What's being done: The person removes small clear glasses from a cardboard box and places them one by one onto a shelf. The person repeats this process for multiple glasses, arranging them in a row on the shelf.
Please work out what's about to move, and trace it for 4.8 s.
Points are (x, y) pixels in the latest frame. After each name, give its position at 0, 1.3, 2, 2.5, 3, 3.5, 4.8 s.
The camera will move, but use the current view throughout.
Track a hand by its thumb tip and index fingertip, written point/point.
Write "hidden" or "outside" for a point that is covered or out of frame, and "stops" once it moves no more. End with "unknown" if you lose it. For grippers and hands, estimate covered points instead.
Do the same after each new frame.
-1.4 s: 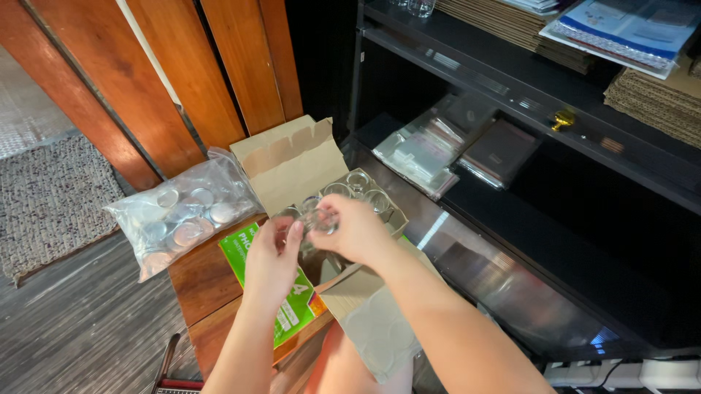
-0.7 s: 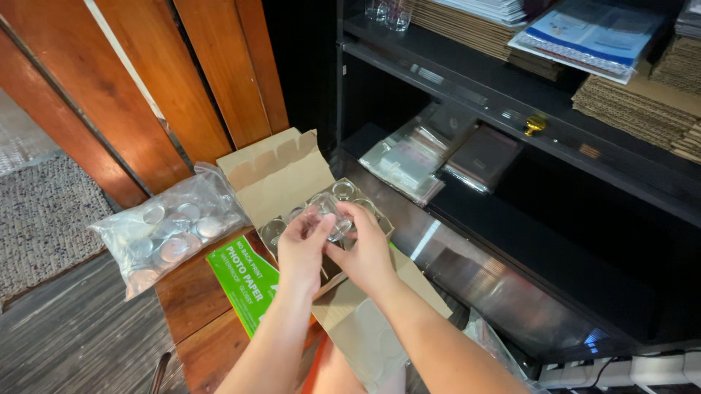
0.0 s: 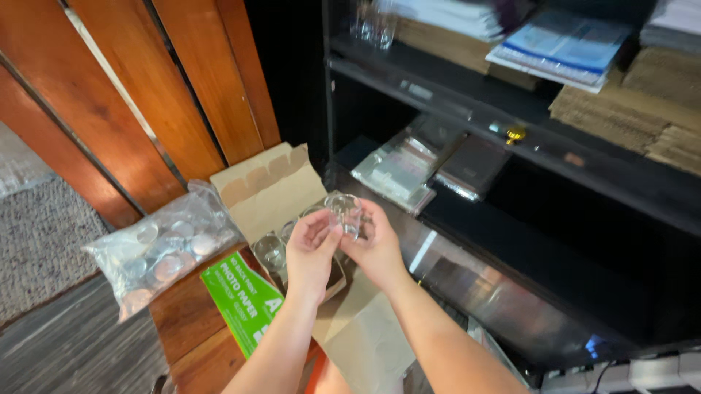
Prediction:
small clear shot glass: (345, 216) (400, 40) (403, 37) (401, 35) (400, 39) (396, 45) (396, 45)
left hand: (341, 226)/(326, 208) (391, 55)/(387, 33) (397, 54)/(386, 40) (396, 57)/(385, 43) (396, 63)/(387, 43) (479, 69)/(465, 52) (460, 106)/(453, 87)
right hand: (335, 238)/(357, 201) (389, 55)/(419, 28) (398, 54)/(417, 37) (394, 56)/(413, 42) (410, 45)/(425, 35) (524, 85)/(531, 62) (508, 84)/(513, 80)

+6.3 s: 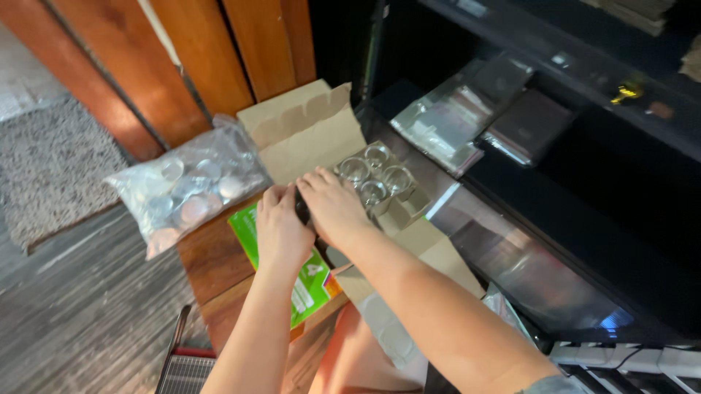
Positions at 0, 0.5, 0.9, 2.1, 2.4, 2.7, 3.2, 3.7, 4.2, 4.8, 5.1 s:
small clear shot glass: hidden (303, 208) (311, 205) outside outside outside outside outside outside stops
small clear shot glass: (372, 195) (372, 195) (372, 195) hidden hidden hidden hidden hidden hidden (343, 205) (338, 205)
left hand: (310, 219)/(294, 187) (312, 225)/(296, 193) (310, 225)/(299, 191) (511, 19)/outside outside outside outside outside (414, 74)/(405, 45) (325, 208)/(324, 199) (331, 213)/(328, 204)
right hand: (313, 200)/(297, 181) (316, 198)/(303, 189) (335, 208)/(309, 191) (489, 31)/outside outside outside outside outside outside (354, 199)/(346, 191) (340, 220)/(344, 198)

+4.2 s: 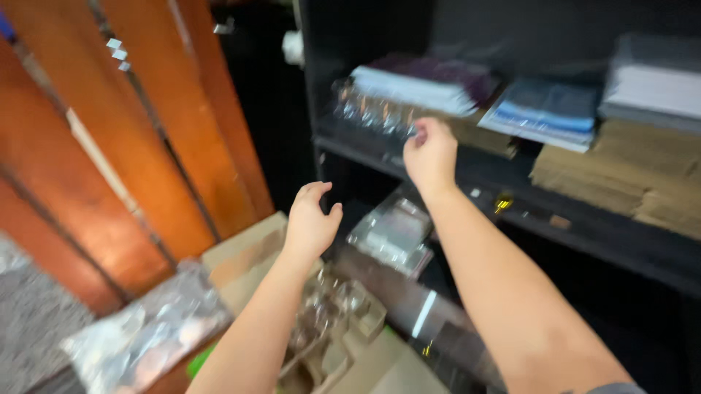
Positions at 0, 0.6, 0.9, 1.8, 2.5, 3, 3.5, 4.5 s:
small clear shot glass: hidden (299, 327) (295, 327) (298, 324) (318, 297) (382, 206) (440, 127) (438, 125)
left hand: (337, 205)/(329, 185) (278, 331)/(277, 322) (285, 336)/(282, 326) (283, 334)/(278, 326) (296, 311)/(296, 292) (380, 227)/(366, 198) (439, 137)/(424, 116) (440, 135)/(424, 129)
right hand: (417, 139)/(418, 125) (305, 318)/(296, 312) (295, 342)/(298, 317) (286, 347)/(297, 312) (306, 320)/(322, 269) (378, 231)/(396, 196) (431, 136)/(451, 117) (435, 136)/(456, 123)

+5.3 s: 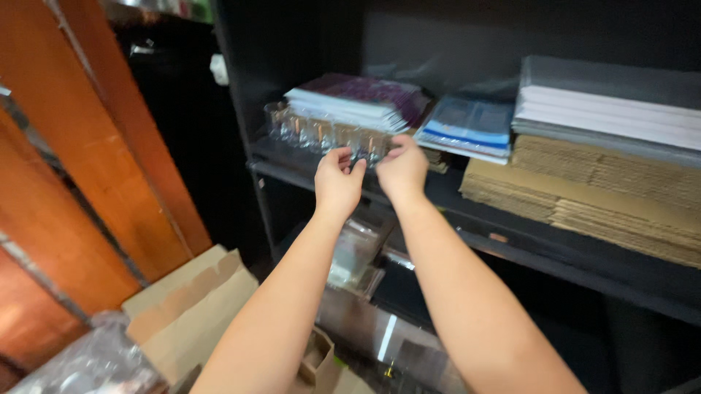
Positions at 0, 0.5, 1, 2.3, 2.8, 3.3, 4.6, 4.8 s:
small clear shot glass: (203, 387) (203, 387) (208, 376) (224, 343) (289, 292) (355, 186) (395, 154) (397, 153)
left hand: (362, 161)/(349, 154) (252, 287)/(249, 275) (221, 388)/(200, 362) (234, 341)/(206, 325) (304, 303)/(263, 263) (368, 195)/(333, 168) (391, 168)/(375, 157) (393, 168)/(378, 160)
right hand: (384, 162)/(392, 144) (318, 210)/(315, 195) (241, 364)/(216, 341) (229, 350)/(237, 302) (292, 310)/(297, 270) (360, 201)/(365, 175) (394, 175)/(416, 150) (397, 172)/(418, 150)

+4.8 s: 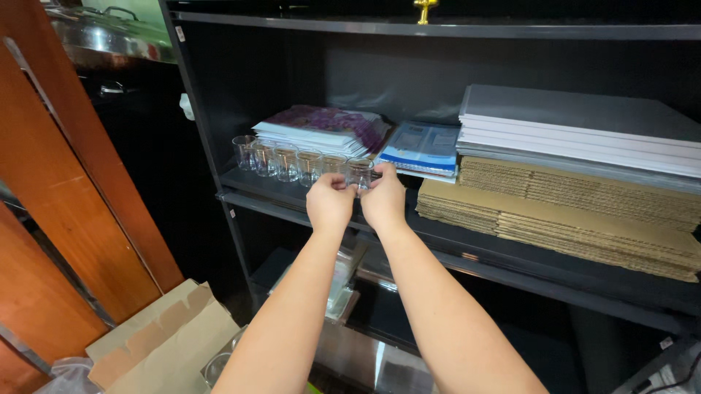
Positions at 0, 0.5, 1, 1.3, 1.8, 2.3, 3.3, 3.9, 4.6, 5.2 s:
small clear shot glass: hidden hidden hidden (227, 389) (204, 373) (206, 374) (269, 303) (371, 195) (388, 184) (385, 184)
left hand: (356, 189)/(343, 182) (353, 189)/(341, 182) (313, 248)/(305, 232) (212, 329)/(204, 317) (210, 388)/(202, 372) (209, 393)/(198, 373) (260, 318)/(253, 302) (359, 211)/(352, 198) (380, 191)/(371, 181) (377, 195)/(370, 177)
right hand: (360, 192)/(377, 172) (363, 193)/(377, 172) (377, 190)/(380, 182) (313, 227)/(306, 215) (226, 380)/(210, 355) (214, 390)/(211, 362) (258, 330)/(275, 288) (361, 214)/(384, 184) (383, 193)/(407, 172) (387, 195)/(409, 170)

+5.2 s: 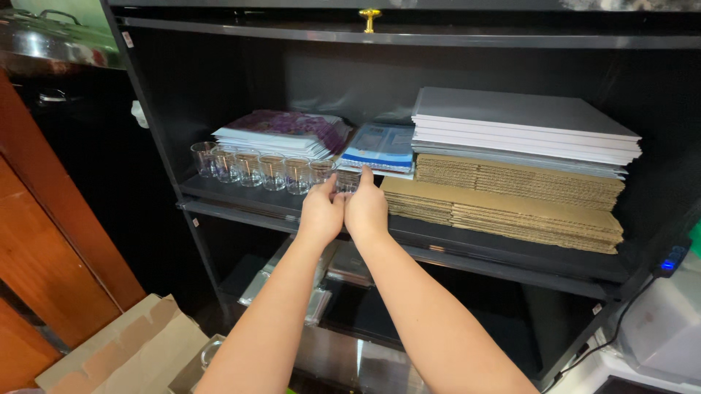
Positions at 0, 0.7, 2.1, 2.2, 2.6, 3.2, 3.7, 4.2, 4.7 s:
small clear shot glass: hidden hidden outside outside outside (209, 364) (275, 287) (333, 187) (361, 190)
left hand: (340, 194)/(332, 177) (326, 207)/(319, 191) outside outside outside/(170, 387) (192, 371)/(186, 366) (273, 294)/(243, 281) (342, 197)/(316, 184) (367, 201)/(343, 185)
right hand: (348, 193)/(368, 169) (338, 207)/(360, 178) outside outside outside/(188, 373) (202, 390)/(215, 350) (263, 311)/(274, 275) (334, 205)/(344, 188) (357, 208)/(373, 179)

